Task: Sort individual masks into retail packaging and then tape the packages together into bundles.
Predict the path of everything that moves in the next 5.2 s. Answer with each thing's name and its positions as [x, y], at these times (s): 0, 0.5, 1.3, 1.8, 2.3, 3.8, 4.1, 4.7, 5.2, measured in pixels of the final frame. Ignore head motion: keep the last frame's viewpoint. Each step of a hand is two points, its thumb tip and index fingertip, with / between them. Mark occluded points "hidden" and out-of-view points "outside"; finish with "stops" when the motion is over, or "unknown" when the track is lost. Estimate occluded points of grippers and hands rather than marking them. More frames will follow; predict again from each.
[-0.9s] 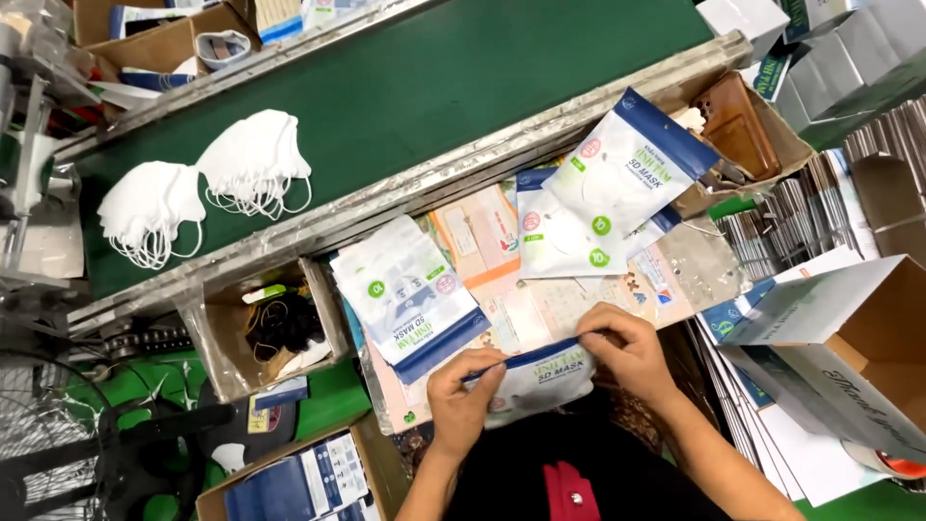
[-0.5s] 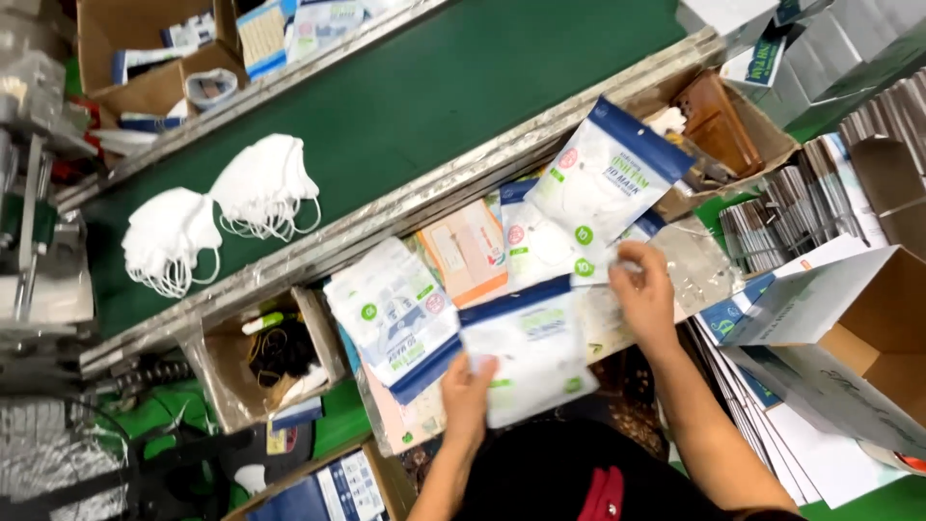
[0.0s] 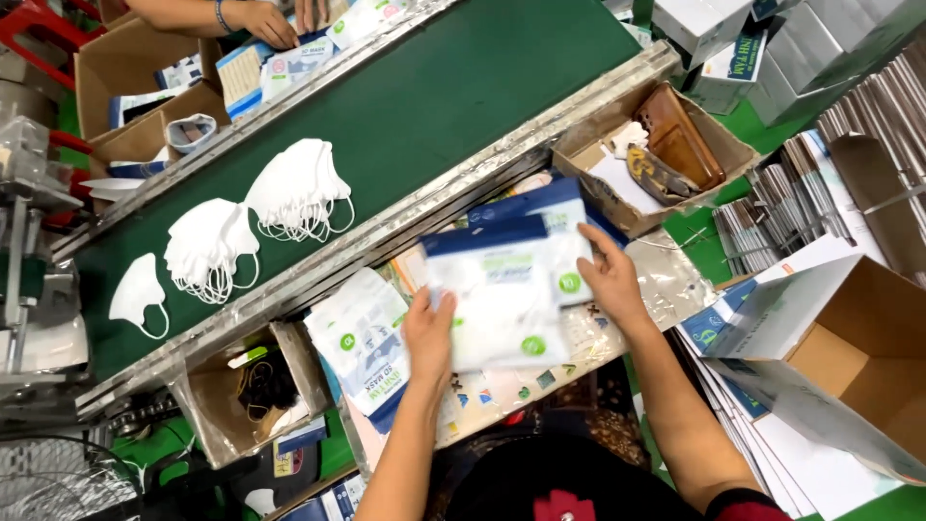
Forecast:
white and blue mask pouch: [495, 295] [538, 240] stops
white and blue mask pouch: [362, 343] [362, 343] [362, 343] [362, 343] [362, 343] [431, 370] [393, 375] [443, 378] [484, 396]
stack of white face masks: [298, 187] [298, 187] [534, 303] [486, 369] [503, 405] [508, 421] [473, 420] hidden hidden
pile of filled mask pouches: [557, 234] [525, 249] stops
left hand: [454, 296]/[452, 284] [419, 200]/[367, 149] [540, 370]/[530, 325] [492, 381]/[463, 356] [500, 410]/[495, 395] [454, 412]/[438, 387] [441, 399]/[425, 380] [511, 429]/[513, 413] [439, 415]/[435, 398]
right hand: [578, 266]/[578, 231] [663, 311]/[658, 287] [543, 315]/[542, 290] [516, 374]/[499, 346] [523, 402]/[496, 359] [488, 357]/[487, 328] [459, 389]/[451, 377] [484, 409]/[467, 395] [533, 378]/[536, 353]

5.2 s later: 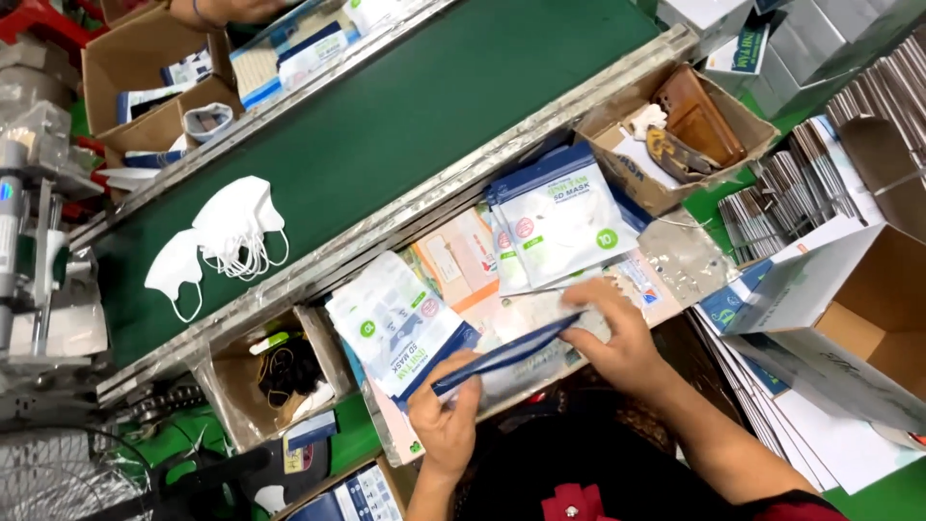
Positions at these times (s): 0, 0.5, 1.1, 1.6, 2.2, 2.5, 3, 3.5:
white and blue mask pouch: [517, 360] [536, 304] [522, 264] hidden hidden hidden hidden hidden
pile of filled mask pouches: [550, 226] [550, 226] [533, 238] [549, 241] [593, 297] [588, 326] [836, 356] [886, 359]
left hand: [473, 378]/[469, 361] [513, 304]/[499, 289] [517, 274]/[510, 264] [503, 296]/[509, 266] [543, 304]/[536, 266] [557, 348]/[519, 290] [712, 387]/[678, 299] [607, 345]/[598, 300]
right hand: [567, 339]/[570, 315] [588, 254]/[583, 250] [581, 264]/[579, 229] [649, 256]/[641, 212] [639, 259]/[608, 247] [610, 356]/[629, 280] [862, 390]/[887, 347] [905, 351]/[897, 324]

